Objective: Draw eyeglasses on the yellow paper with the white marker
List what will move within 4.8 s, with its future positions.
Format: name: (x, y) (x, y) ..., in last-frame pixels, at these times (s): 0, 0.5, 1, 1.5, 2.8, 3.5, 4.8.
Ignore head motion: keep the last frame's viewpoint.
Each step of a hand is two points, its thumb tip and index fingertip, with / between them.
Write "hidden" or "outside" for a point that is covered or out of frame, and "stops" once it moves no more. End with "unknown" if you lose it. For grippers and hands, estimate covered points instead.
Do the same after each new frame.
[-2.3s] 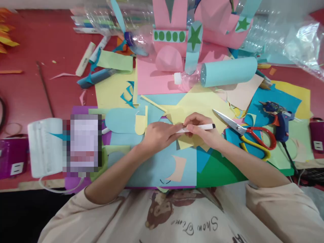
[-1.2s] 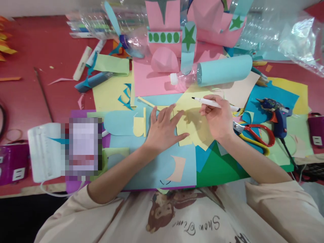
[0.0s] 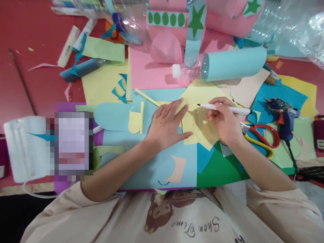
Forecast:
white marker: (224, 109) (215, 116) (210, 118) (209, 119) (207, 122) (210, 123) (211, 118)
right hand: (213, 101)/(211, 104) (198, 115)/(202, 118) (196, 116)/(201, 121) (194, 118)/(197, 122) (193, 124)/(195, 127) (198, 125)/(199, 128) (198, 117)/(200, 121)

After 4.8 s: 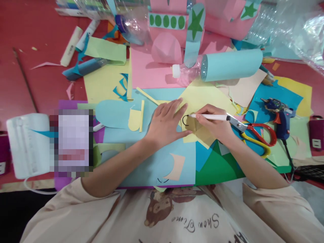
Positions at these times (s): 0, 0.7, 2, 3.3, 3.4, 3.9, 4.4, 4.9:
white marker: (209, 117) (214, 117) (212, 122) (213, 116) (214, 116) (216, 118) (211, 121) (208, 122)
yellow paper piece with thin strip: (184, 122) (184, 122) (184, 122) (184, 119) (184, 119) (185, 115) stops
left hand: (191, 131)/(186, 106) (190, 130)/(187, 105) (185, 129)/(187, 106) (184, 127)/(186, 105) (183, 127)/(186, 105) (186, 125)/(185, 103) (185, 127)/(185, 104) (182, 119)/(185, 103)
right hand: (196, 116)/(198, 120) (200, 116)/(203, 120) (200, 123)/(203, 127) (201, 112)/(196, 104) (203, 111)/(197, 104) (197, 113)/(198, 115) (194, 118)/(199, 123) (193, 121)/(198, 124)

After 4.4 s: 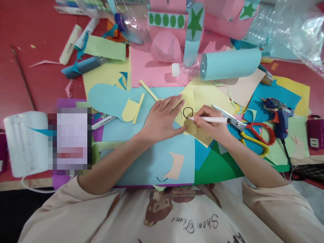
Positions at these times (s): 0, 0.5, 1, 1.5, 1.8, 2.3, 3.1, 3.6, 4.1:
white marker: (210, 119) (207, 121) (206, 123) (206, 124) (206, 125) (208, 125) (210, 121) (212, 119) (213, 118)
left hand: (184, 126)/(185, 103) (181, 118)/(185, 102) stops
right hand: (193, 117)/(199, 121) (192, 119)/(197, 123) (189, 122)/(194, 127) (190, 126)/(196, 130) (191, 127)/(197, 131) (194, 128)/(201, 132) (199, 125)/(205, 129) (201, 122)/(209, 125) (201, 118)/(209, 124)

